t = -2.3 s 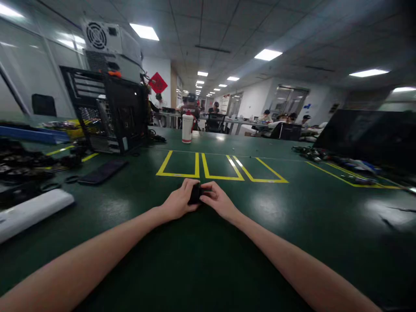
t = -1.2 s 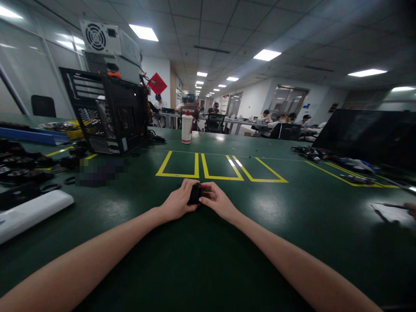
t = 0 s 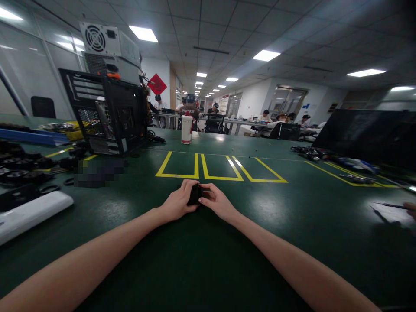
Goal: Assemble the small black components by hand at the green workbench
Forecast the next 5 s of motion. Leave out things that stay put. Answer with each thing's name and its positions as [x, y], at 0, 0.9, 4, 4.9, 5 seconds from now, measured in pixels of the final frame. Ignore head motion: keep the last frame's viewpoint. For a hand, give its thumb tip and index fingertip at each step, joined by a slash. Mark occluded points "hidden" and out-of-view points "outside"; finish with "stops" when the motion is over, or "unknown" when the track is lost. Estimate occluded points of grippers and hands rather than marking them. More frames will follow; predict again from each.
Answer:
black rounded plastic housing: [194, 194] [193, 192] hidden [210, 182] [209, 186]
small black plastic component: [204, 193] [208, 196] [224, 193] [218, 182] [218, 184]
right hand: [201, 202]/[200, 188] [204, 200]/[203, 187] [219, 194]/[217, 192] [215, 187]/[214, 179] [215, 191]/[213, 181]

